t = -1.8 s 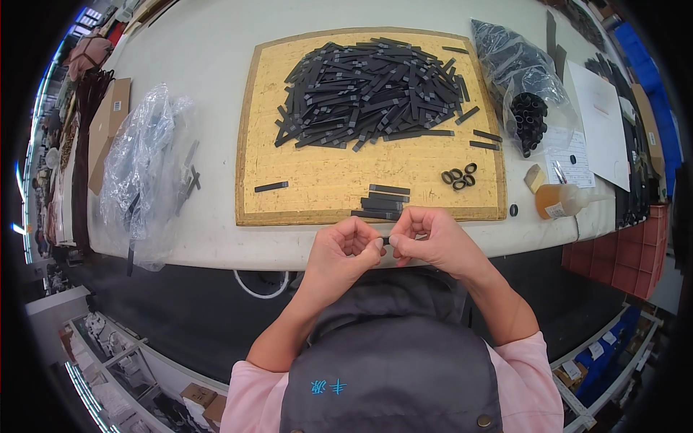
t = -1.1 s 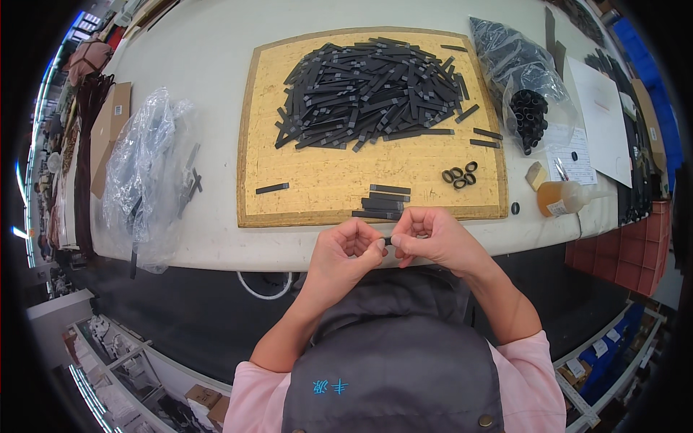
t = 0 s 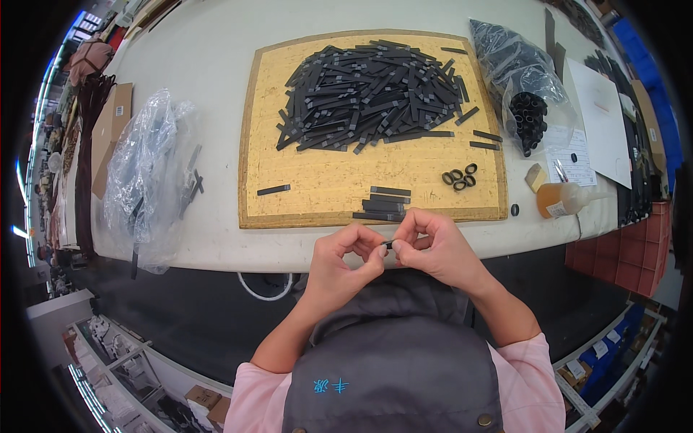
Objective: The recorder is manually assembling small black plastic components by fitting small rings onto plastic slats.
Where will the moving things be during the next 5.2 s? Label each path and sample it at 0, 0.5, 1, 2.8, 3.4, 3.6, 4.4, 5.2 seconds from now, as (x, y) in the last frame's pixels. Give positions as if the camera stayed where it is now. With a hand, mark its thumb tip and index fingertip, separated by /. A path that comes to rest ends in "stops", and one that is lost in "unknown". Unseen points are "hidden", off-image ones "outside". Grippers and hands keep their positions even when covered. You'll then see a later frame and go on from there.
black plastic strip loop: (389, 245) (393, 261) (392, 260) (388, 264) (386, 252) (389, 251) (394, 260) (395, 256)
left hand: (383, 252)/(380, 246) (385, 268)/(385, 257) (378, 265)/(381, 255) (374, 267)/(381, 259) (373, 259)/(378, 249) (375, 256)/(376, 246) (384, 262)/(384, 253) (385, 258)/(389, 249)
right hand: (392, 250)/(398, 248) (402, 266)/(408, 257) (399, 266)/(400, 254) (397, 271)/(399, 260) (391, 263)/(393, 254) (401, 257)/(399, 245) (403, 266)/(402, 259) (396, 254)/(397, 246)

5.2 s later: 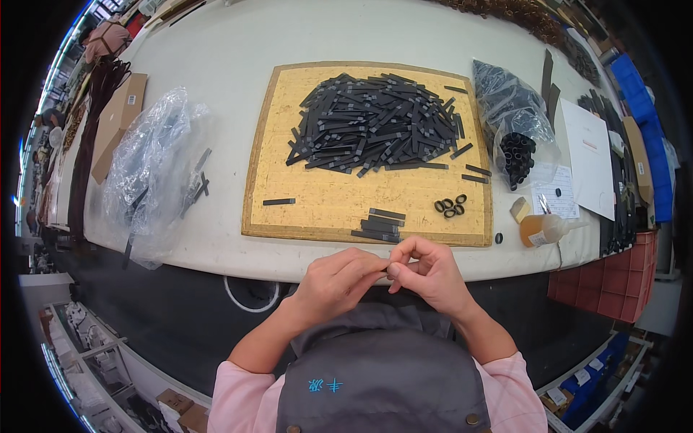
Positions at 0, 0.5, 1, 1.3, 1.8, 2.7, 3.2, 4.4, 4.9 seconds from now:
black plastic strip loop: (388, 271) (381, 272) (380, 260) (389, 244) (389, 233) (394, 231) (376, 251) (368, 248) (370, 253)
left hand: (378, 272)/(383, 263) (371, 276)/(378, 266) (372, 264)/(379, 252) (379, 253)/(385, 239) (385, 245)/(383, 240) (383, 245)/(384, 233) (370, 259)/(370, 254) (361, 253)/(364, 247) (366, 263)/(362, 258)
right hand: (389, 269)/(390, 263) (383, 268)/(382, 270) (388, 269)/(389, 257) (394, 253)/(390, 245) (398, 236)/(392, 234) (397, 240)/(396, 233) (383, 258)/(385, 254) (378, 258)/(381, 248) (377, 259)/(381, 254)

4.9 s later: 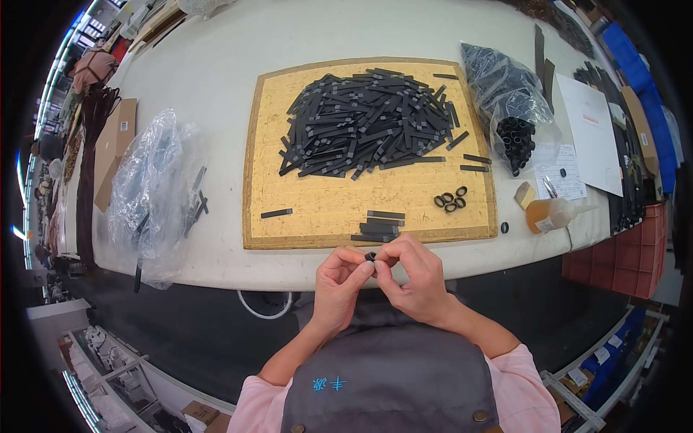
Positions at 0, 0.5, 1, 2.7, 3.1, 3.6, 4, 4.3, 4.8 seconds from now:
black plastic strip loop: (370, 258) (420, 231) hidden (446, 205) stops
black plastic strip: (386, 221) (386, 221) (386, 221) (373, 263) (383, 266) (378, 277) (372, 262) (377, 261) (389, 266)
left hand: (368, 267)/(364, 263) (394, 257)/(396, 247) (363, 235)/(366, 220) (366, 270)/(372, 256) (375, 270)/(376, 255) (372, 276)/(378, 280) (361, 271)/(360, 259) (362, 271)/(360, 263) (375, 273)/(375, 271)
right hand: (378, 263)/(382, 258) (426, 238)/(430, 235) (412, 220)/(413, 210) (389, 265)/(386, 253) (391, 259)/(393, 256) (384, 262)/(371, 273) (377, 271)/(366, 252) (379, 269)/(372, 252) (404, 263)/(391, 255)

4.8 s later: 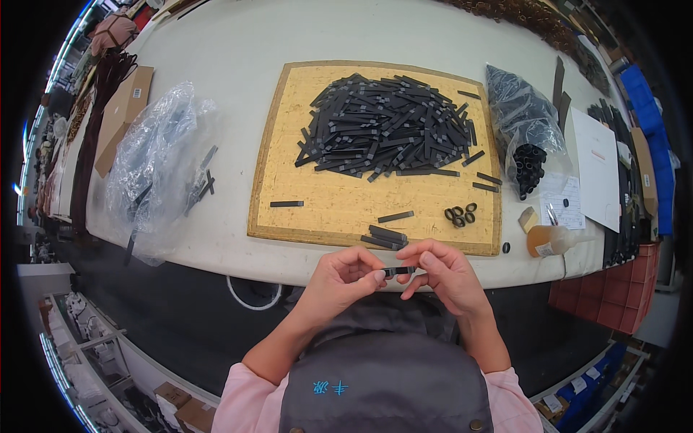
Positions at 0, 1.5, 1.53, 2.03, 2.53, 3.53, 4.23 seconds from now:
left hand: (383, 276)/(382, 274) (380, 270)/(378, 270) (380, 270)/(378, 270) (382, 272)/(378, 270) (381, 271)/(378, 270) (383, 292)/(386, 281) (383, 282)/(387, 272)
right hand: (413, 269)/(400, 260) (393, 269)/(395, 271) (393, 269)/(395, 270) (391, 270)/(395, 272) (390, 270)/(394, 271) (397, 289)/(404, 283) (404, 287)/(404, 275)

